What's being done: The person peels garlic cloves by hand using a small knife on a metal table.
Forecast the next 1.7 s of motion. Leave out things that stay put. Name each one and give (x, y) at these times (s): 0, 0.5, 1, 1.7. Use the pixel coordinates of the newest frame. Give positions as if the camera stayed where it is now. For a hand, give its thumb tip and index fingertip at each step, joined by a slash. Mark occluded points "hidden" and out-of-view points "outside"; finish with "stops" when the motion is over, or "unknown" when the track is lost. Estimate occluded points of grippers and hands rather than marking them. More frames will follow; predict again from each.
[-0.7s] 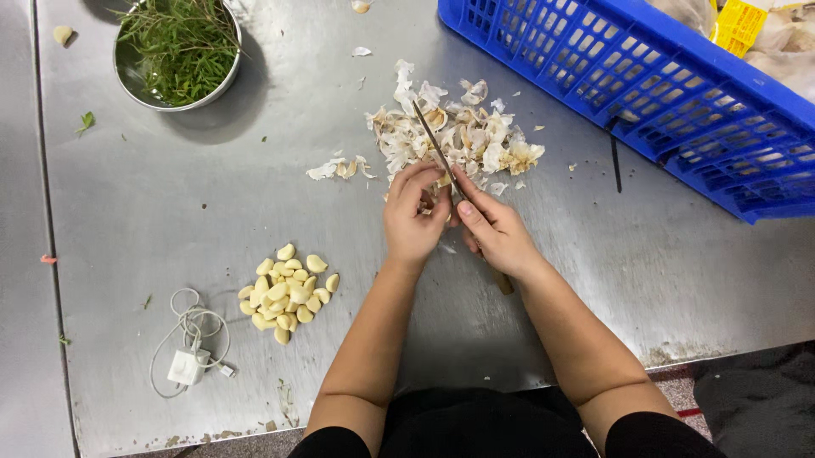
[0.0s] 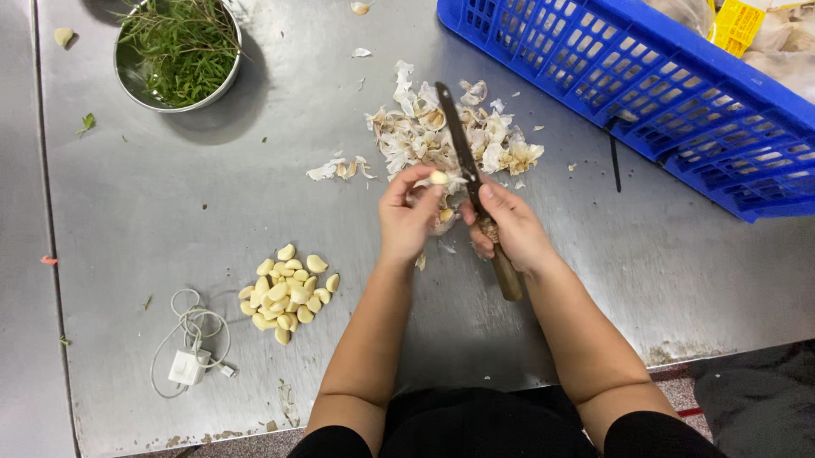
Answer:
wooden-handled knife: (476, 193) (459, 197) stops
right hand: (485, 188)/(463, 177) (462, 210)/(468, 161) (473, 202)/(458, 175) (467, 205)/(460, 168)

